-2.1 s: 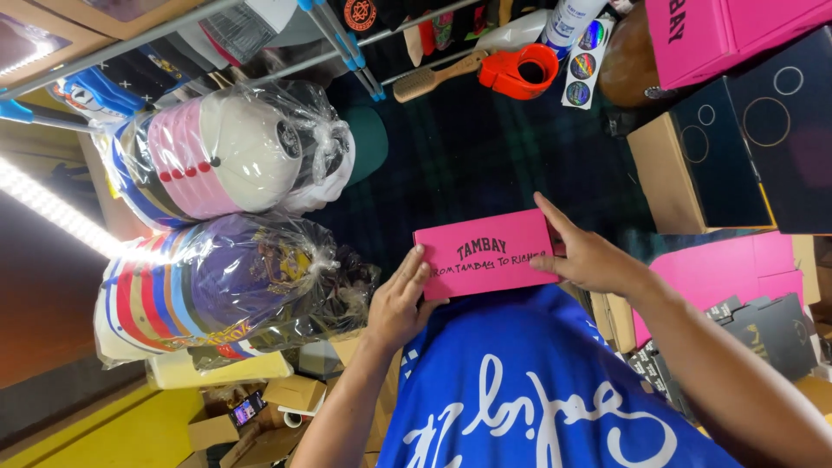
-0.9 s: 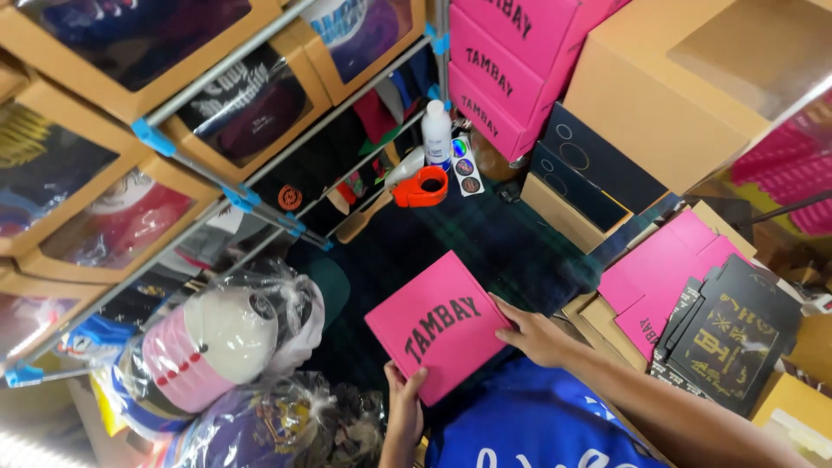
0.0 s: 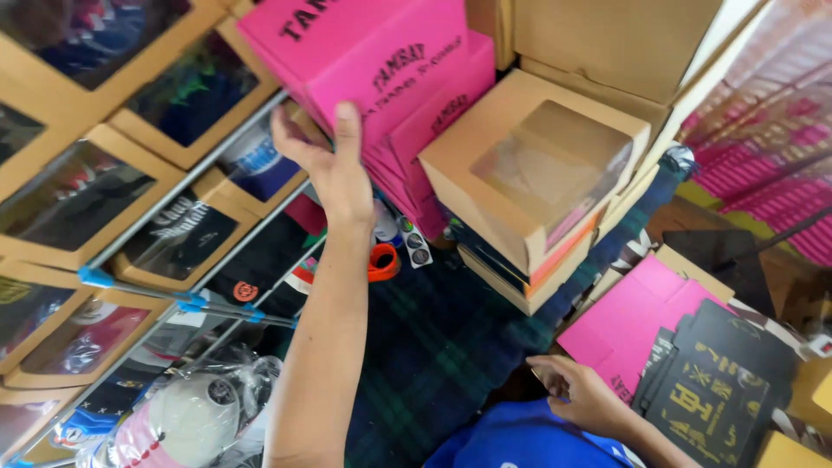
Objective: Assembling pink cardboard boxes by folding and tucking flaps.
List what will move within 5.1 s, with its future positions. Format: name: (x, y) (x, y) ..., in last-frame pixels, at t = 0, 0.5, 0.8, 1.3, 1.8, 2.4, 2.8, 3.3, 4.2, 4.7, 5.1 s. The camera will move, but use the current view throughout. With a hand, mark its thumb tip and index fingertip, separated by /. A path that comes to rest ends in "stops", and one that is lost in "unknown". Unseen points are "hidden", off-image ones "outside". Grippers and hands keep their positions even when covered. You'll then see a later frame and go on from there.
assembled pink TAMBAY box: (358, 58) (405, 79) (392, 86) hidden hidden hidden hidden hidden hidden hidden hidden
foldable pink TAMBAY cardboard box: (630, 325) (630, 325) (630, 325) (639, 313) (659, 308) (752, 378) outside (365, 360) (393, 354) stops
left hand: (340, 107)/(289, 109) (392, 104)/(375, 97) (355, 147)/(347, 154) (418, 340)/(363, 329) (523, 388)/(514, 369) (579, 409)/(587, 374) (426, 421)/(459, 397) (329, 410)/(293, 376) (431, 433)/(422, 410) (437, 419)/(399, 413) (408, 411)/(388, 417)
right hand: (551, 398)/(526, 365) (580, 395)/(565, 377) (597, 383)/(588, 366) (590, 326)/(572, 322) (607, 319)/(600, 325) (809, 455)/(816, 450) outside (459, 390)/(440, 351) (433, 391)/(445, 335) (475, 361)/(469, 345) (474, 350)/(476, 357)

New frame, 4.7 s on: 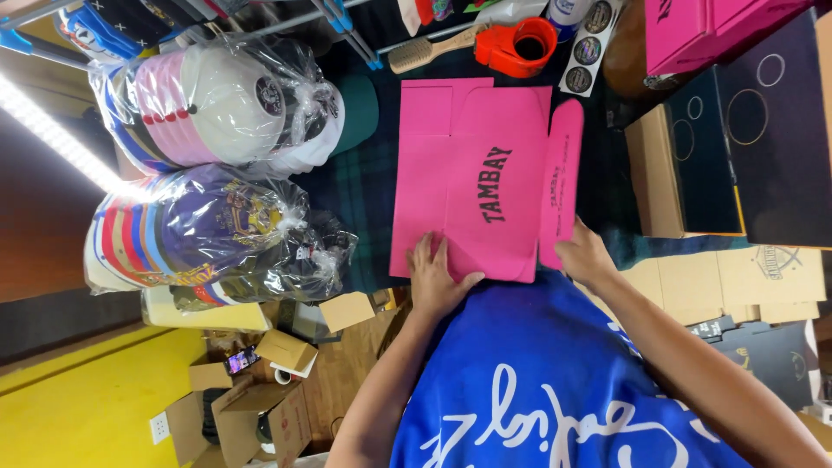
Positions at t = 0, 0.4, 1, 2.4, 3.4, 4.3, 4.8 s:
foldable pink TAMBAY cardboard box: (477, 182) (481, 183) (499, 181) (469, 196) (469, 185) (448, 184) (444, 183)
left hand: (485, 275)/(446, 241) (458, 247)/(432, 235) (399, 295)/(389, 234) (354, 131)/(357, 148) (322, 66)/(325, 38) (430, 232)/(389, 189) (359, 239)/(343, 197)
right hand: (552, 245)/(555, 223) (563, 237)/(554, 239) (532, 232)/(522, 227) (551, 269)/(576, 261) (536, 290)/(548, 294) (508, 222)/(542, 178) (589, 185)/(594, 186)

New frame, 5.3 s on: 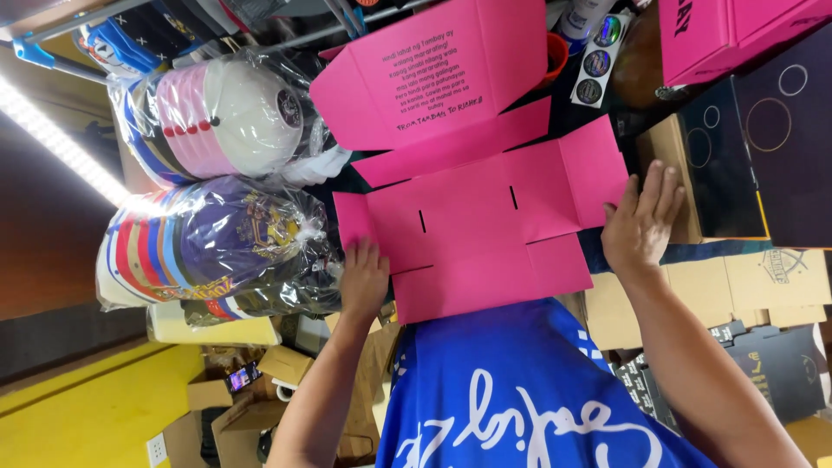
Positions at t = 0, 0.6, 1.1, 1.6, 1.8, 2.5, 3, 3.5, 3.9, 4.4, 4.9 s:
foldable pink TAMBAY cardboard box: (468, 195) (462, 192) (461, 187) (465, 180) (464, 172) (455, 166) (457, 167) (456, 166) (456, 172) (452, 166) (450, 177)
left hand: (382, 261)/(382, 260) (404, 298)/(401, 285) (429, 295)/(428, 280) (426, 231)/(413, 239) (421, 222)/(408, 221) (449, 242)/(408, 201) (449, 237)/(412, 195) (447, 232)/(408, 189) (418, 217)/(408, 194) (403, 190)/(355, 141) (399, 189)/(393, 161)
right hand: (606, 202)/(635, 171) (589, 276)/(570, 216) (548, 287)/(551, 250) (536, 228)/(549, 226) (516, 210)/(539, 226) (511, 193)/(524, 168) (503, 140)/(561, 99) (514, 166)/(528, 169) (509, 157)/(514, 169) (503, 168)/(516, 185) (506, 167)/(516, 182)

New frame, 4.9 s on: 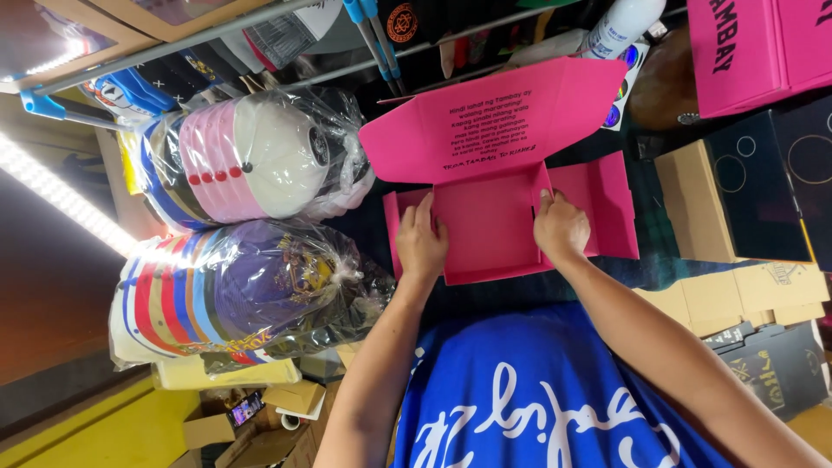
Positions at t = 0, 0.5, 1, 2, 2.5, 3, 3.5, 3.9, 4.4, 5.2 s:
foldable pink TAMBAY cardboard box: (487, 205) (502, 222) (508, 234) (517, 239) (516, 233) (513, 231) (513, 233) (513, 232) (508, 233) (499, 234)
left hand: (437, 221)/(431, 193) (468, 251)/(445, 225) (469, 263)/(462, 254) (570, 281)/(498, 236) (582, 272)/(516, 236) (575, 263)/(516, 236) (588, 262)/(516, 234) (588, 263)/(515, 233) (550, 259)/(503, 235) (475, 281)/(471, 258)
right hand: (543, 194)/(550, 206) (549, 221)/(558, 229) (556, 241)/(565, 251) (556, 230)/(555, 244) (556, 242)/(551, 249) (557, 240)/(556, 253) (626, 260)/(666, 236) (630, 269)/(650, 267) (561, 290)/(573, 268) (549, 259)/(560, 241)

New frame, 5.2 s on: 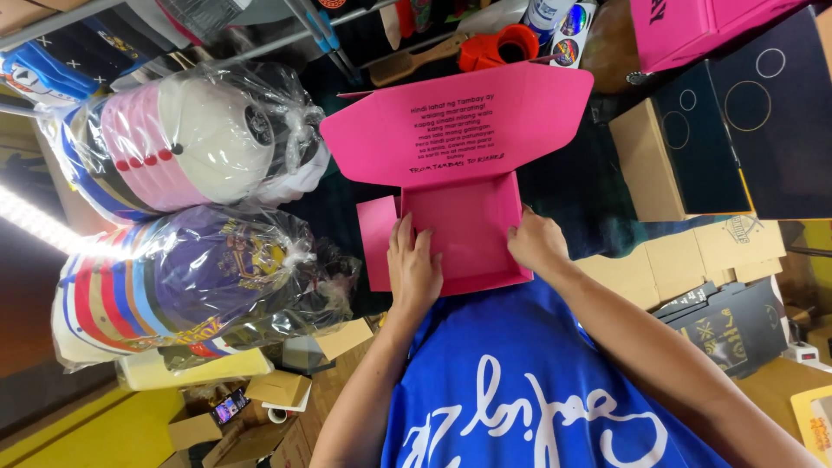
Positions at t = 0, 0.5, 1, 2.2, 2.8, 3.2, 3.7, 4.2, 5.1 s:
foldable pink TAMBAY cardboard box: (458, 208) (459, 208) (458, 208) (494, 183) (499, 182) (505, 181) stops
left hand: (435, 257)/(429, 233) (423, 253)/(417, 227) (503, 246)/(498, 228) (455, 265)/(432, 256) (489, 277)/(454, 244) (490, 274)/(460, 249) (478, 274)/(451, 252) (444, 277)/(400, 241) (501, 261)/(476, 226)
right hand: (509, 230)/(521, 211) (518, 231)/(535, 206) (518, 227)/(533, 209) (489, 209)/(470, 180) (440, 213)/(442, 198) (452, 221)/(452, 212) (454, 249)/(446, 212) (453, 249)/(445, 214) (500, 176)/(486, 178)

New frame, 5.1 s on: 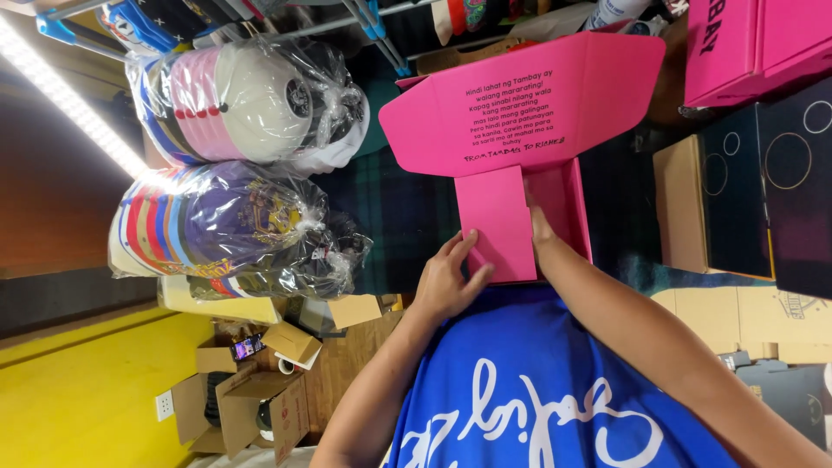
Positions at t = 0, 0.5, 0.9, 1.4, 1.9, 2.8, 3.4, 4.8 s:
foldable pink TAMBAY cardboard box: (517, 192) (517, 193) (516, 193) (514, 192) (517, 190) (491, 204) (480, 201) (486, 193)
left hand: (492, 272)/(478, 233) (471, 243)/(461, 228) (467, 239)/(460, 225) (493, 264)/(469, 217) (471, 264)/(450, 210) (471, 247)/(473, 236) (426, 225)/(417, 227) (449, 248)/(443, 207)
right hand: (513, 188)/(503, 189) (453, 214)/(469, 214) (452, 197)/(460, 208) (455, 193)/(458, 209) (458, 212)/(465, 238) (540, 231)/(575, 191) (547, 209)/(568, 193) (538, 209)/(539, 185)

